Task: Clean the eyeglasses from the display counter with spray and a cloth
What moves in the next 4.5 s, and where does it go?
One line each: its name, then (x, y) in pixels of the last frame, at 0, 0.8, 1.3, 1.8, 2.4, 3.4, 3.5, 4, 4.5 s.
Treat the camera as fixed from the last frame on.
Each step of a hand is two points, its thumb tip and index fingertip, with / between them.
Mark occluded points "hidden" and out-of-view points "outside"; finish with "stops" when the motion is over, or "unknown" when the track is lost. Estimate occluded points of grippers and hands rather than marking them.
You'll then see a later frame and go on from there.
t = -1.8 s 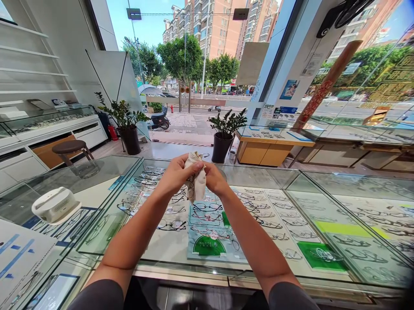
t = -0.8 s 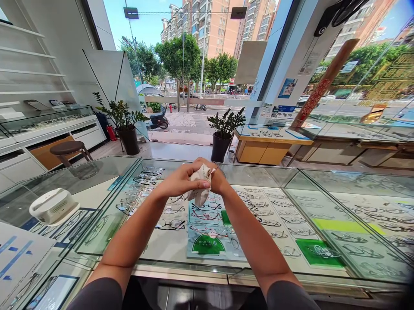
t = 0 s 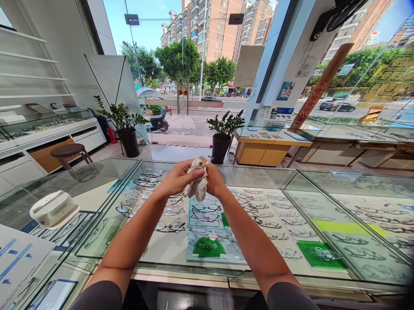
beige cleaning cloth: (197, 180) (198, 178) (203, 178) (197, 176) (195, 176) (196, 179) (193, 175) (188, 169) (189, 168)
rose-gold wire eyeglasses: (202, 166) (201, 165) (204, 165) (200, 161) (197, 161) (199, 163) (193, 158) (188, 155) (190, 158)
left hand: (207, 173)/(204, 175) (207, 179)/(205, 172) (211, 174)/(207, 170) (205, 173)/(200, 170) (201, 164)/(197, 169) (202, 167)/(197, 172) (198, 162)/(194, 167) (195, 158)/(190, 158) (191, 152)/(190, 158)
right hand: (190, 174)/(195, 174) (190, 174)/(193, 173) (189, 170)/(193, 171) (193, 169)/(193, 169) (194, 168)/(193, 169) (194, 170)/(194, 170) (194, 169)/(197, 170) (202, 161)/(207, 166) (193, 169)/(193, 172)

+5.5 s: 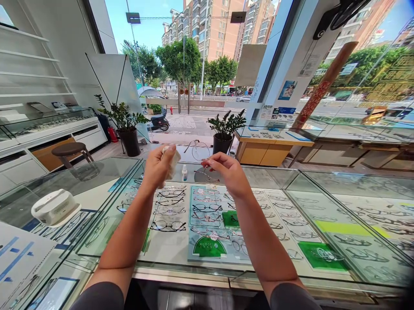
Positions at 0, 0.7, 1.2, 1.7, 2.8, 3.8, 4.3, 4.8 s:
beige cleaning cloth: (171, 163) (188, 161) (188, 165) (173, 159) (174, 159) (173, 158) (171, 159) (175, 162)
rose-gold wire eyeglasses: (193, 150) (203, 164) (209, 157) (197, 147) stops
left hand: (174, 145)/(169, 161) (209, 170)/(197, 146) (206, 167)/(194, 147) (190, 154)/(177, 142) (193, 155)/(176, 140) (190, 154)/(181, 143) (188, 155)/(177, 143) (194, 157)/(177, 143)
right hand: (208, 160)/(207, 164) (213, 163)/(214, 168) (220, 159)/(219, 157) (213, 161)/(222, 146) (209, 158)/(214, 146) (214, 157)/(221, 144) (213, 159)/(220, 147) (216, 158)/(222, 144)

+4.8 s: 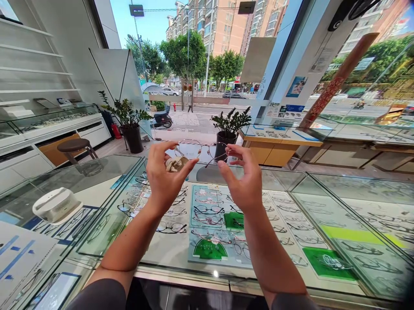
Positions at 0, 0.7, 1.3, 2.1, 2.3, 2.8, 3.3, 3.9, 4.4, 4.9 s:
beige cleaning cloth: (176, 164) (178, 164) (182, 165) (183, 167) (185, 171) (184, 175) (178, 178) (128, 228) (155, 247) (153, 184)
rose-gold wire eyeglasses: (202, 151) (203, 148) (205, 150) (205, 149) (205, 151) (205, 153) (203, 169) (185, 186) (180, 190) (174, 174)
left hand: (196, 160)/(178, 144) (195, 157)/(176, 140) (198, 160)/(181, 141) (198, 158)/(182, 141) (199, 160)/(181, 141) (198, 162)/(179, 146) (200, 176)/(191, 150) (171, 195)/(167, 184) (186, 200)/(183, 200) (168, 175)/(169, 175)
right hand: (220, 162)/(226, 146) (232, 158)/(234, 141) (238, 152)/(231, 151) (238, 153)/(236, 154) (238, 152)/(235, 154) (235, 152)/(231, 157) (223, 164)/(216, 166) (190, 191)/(191, 192) (183, 208)/(179, 200) (211, 185)/(213, 189)

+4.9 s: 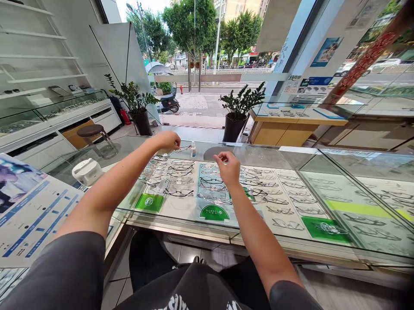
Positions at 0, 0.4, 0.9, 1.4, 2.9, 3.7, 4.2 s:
beige cleaning cloth: (164, 151) (154, 157) (140, 166) (126, 175) (121, 184) stops
black-framed eyeglasses: hidden hidden hidden hidden (148, 181) (204, 156) (206, 158)
left hand: (177, 149)/(177, 149) (181, 156)/(183, 156) (182, 158)/(184, 156) (136, 162)/(144, 160) (142, 181)/(143, 183) (204, 160)/(200, 162) (197, 159)/(197, 160)
right hand: (215, 155)/(218, 160) (212, 157)/(215, 161) (209, 159)/(212, 163) (205, 162)/(208, 167) (202, 166)/(205, 170) (205, 161)/(205, 164) (208, 159)/(208, 163)

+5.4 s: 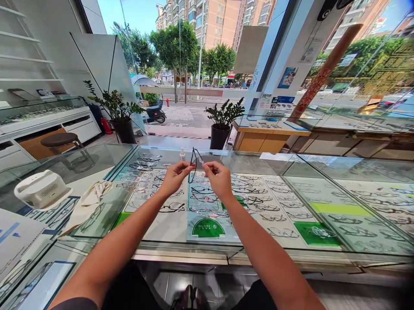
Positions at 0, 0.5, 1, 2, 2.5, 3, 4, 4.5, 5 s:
black-framed eyeglasses: (193, 164) (196, 165) (193, 164) (195, 164) (203, 160) (209, 158) (191, 173) (198, 167) (200, 165)
small spray bottle: (182, 156) (182, 156) (182, 156) (182, 156) (182, 156) (179, 152) (179, 172) (180, 173) (122, 153)
left hand: (193, 167)/(192, 169) (195, 170)/(193, 173) (193, 168)/(193, 170) (193, 168)/(195, 167) (188, 158)/(180, 151) (184, 150)/(184, 147) (182, 165)/(180, 176) (185, 167)/(179, 179) (128, 156)/(127, 152)
right hand: (203, 165)/(202, 168) (199, 169)/(207, 160) (207, 170)/(207, 160) (193, 174)/(192, 166) (200, 168)/(198, 162) (205, 163)/(203, 161) (188, 180)/(186, 182) (198, 169)/(196, 170) (199, 169)/(197, 169)

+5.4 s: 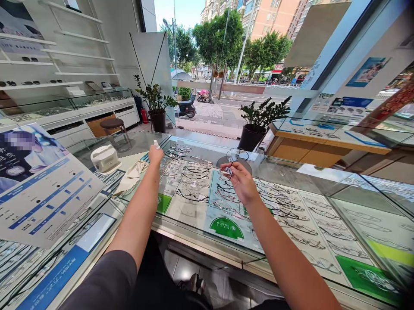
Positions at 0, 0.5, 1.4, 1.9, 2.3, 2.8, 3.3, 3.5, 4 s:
beige cleaning cloth: (133, 175) (133, 175) (133, 175) (137, 172) (139, 170) (159, 159) (219, 159) (220, 158) (226, 164)
black-framed eyeglasses: (232, 163) (232, 163) (230, 164) (230, 164) (229, 164) (232, 162) (253, 147) (250, 148) (243, 156)
left hand: (161, 151)/(159, 148) (164, 148)/(155, 143) (157, 157)/(164, 154) (158, 154)/(156, 151) (149, 162)/(143, 157) (166, 150)/(166, 148) (223, 145)/(217, 145) (227, 150)/(217, 145) (228, 155)/(217, 155)
right hand: (230, 166)/(228, 166) (230, 166)/(228, 167) (229, 167)/(228, 167) (228, 167)/(227, 167) (229, 167)/(227, 167) (230, 166)/(229, 166) (254, 149)/(251, 150) (252, 152)/(248, 154) (248, 157)/(246, 157)

